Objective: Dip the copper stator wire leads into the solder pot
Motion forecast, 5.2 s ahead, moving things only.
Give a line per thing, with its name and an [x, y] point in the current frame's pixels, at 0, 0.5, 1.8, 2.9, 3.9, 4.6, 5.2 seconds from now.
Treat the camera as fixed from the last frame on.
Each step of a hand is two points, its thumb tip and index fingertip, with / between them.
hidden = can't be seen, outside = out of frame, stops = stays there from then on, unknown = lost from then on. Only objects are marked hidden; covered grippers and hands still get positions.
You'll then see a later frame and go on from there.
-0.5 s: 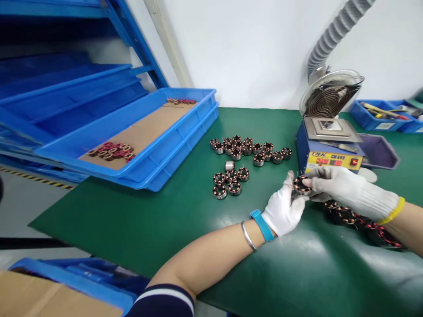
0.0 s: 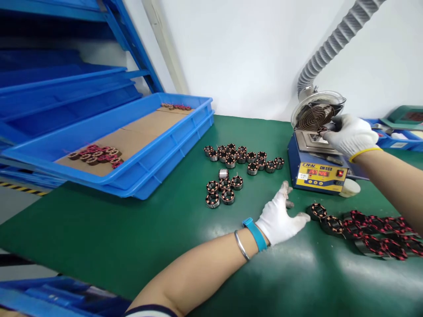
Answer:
copper-wound stator: [329, 129] [323, 133] [309, 208] hidden hidden [311, 209] [311, 209]
copper-wound stator: [237, 182] [237, 182] [234, 184] [305, 215] [313, 210] [341, 143] [333, 125]
left hand: [310, 219]/[286, 181] [310, 218]/[288, 183] [247, 179]/[241, 178] [294, 222]/[298, 212] [303, 199]/[295, 205] [293, 204]/[291, 206] [296, 206]/[294, 204]
right hand: [319, 129]/[334, 127] [316, 132]/[327, 129] [308, 206]/[305, 193] [305, 221]/[308, 201] [312, 217]/[317, 198] [334, 147]/[345, 134] [323, 133]/[335, 125]

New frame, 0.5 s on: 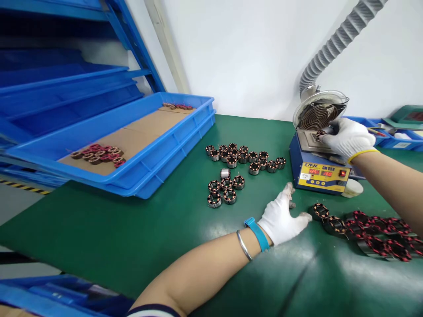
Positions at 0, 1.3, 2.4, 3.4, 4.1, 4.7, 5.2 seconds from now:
copper-wound stator: [326, 133] [312, 208] hidden hidden [313, 209] stops
copper-wound stator: [239, 182] [236, 184] [307, 215] [315, 210] [344, 143] [336, 125] [331, 130]
left hand: [313, 218]/[290, 183] [249, 179]/[242, 177] [297, 222]/[301, 213] [306, 199]/[298, 205] [295, 204]/[293, 206] [298, 206]/[296, 204] [297, 200]/[291, 188]
right hand: [319, 132]/[329, 129] [311, 206]/[308, 193] [308, 221]/[311, 201] [314, 217]/[319, 199] [337, 147]/[348, 134] [326, 133]/[338, 124] [322, 132]/[342, 127]

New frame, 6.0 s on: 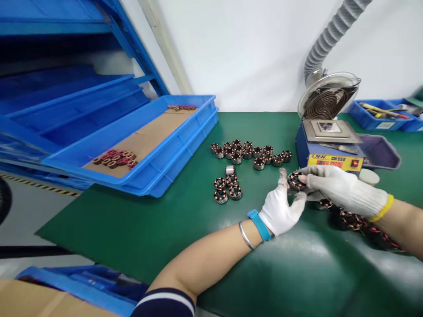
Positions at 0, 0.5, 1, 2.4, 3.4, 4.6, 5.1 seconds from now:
copper-wound stator: [297, 180] [347, 110] [343, 117] [328, 217] hidden [328, 217] [328, 217]
copper-wound stator: [259, 164] hidden hidden [281, 187] [305, 195] [320, 191] hidden
left hand: [303, 197]/[285, 169] [280, 180]/[262, 160] [279, 178]/[261, 162] [287, 193]/[278, 174] [309, 204]/[305, 194] [319, 201]/[310, 202] [303, 177]/[297, 184]
right hand: [296, 176]/[296, 179] [338, 110]/[350, 106] [335, 120]/[342, 111] [315, 217]/[310, 205] [310, 203]/[313, 182] [318, 197]/[321, 182] unknown

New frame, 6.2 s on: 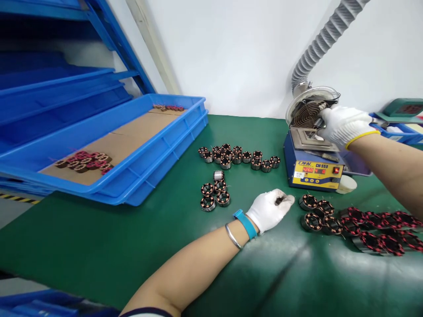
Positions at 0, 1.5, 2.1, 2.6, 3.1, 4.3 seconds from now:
copper-wound stator: [325, 114] [336, 125] [329, 133] [329, 133] hidden hidden
copper-wound stator: [256, 164] hidden hidden hidden [262, 178] [298, 199]
left hand: [293, 199]/[288, 205] [272, 182]/[260, 161] [274, 183]/[262, 164] [270, 178]/[259, 165] [267, 180]/[260, 176] [305, 218]/[299, 188]
right hand: [316, 134]/[322, 120] [333, 129]/[339, 123] [325, 137]/[328, 130] [324, 137]/[330, 130] unknown

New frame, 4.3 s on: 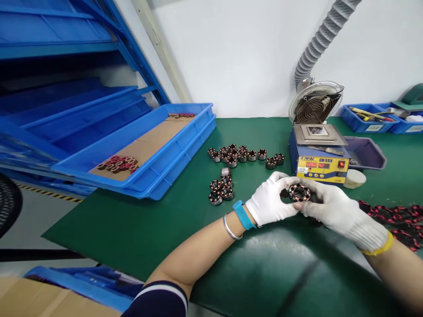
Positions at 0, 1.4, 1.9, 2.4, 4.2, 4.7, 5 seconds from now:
copper-wound stator: [299, 192] [305, 179] [318, 167] [339, 107] hidden [327, 124] [329, 122]
left hand: [305, 209]/[300, 181] [295, 193]/[296, 199] [279, 175]/[282, 183] [293, 183]/[290, 188] [283, 179]/[270, 158] [282, 177]/[274, 162] [280, 175]/[272, 160]
right hand: [293, 202]/[290, 181] [306, 184]/[308, 167] [320, 168]/[324, 154] [334, 101]/[349, 116] unknown

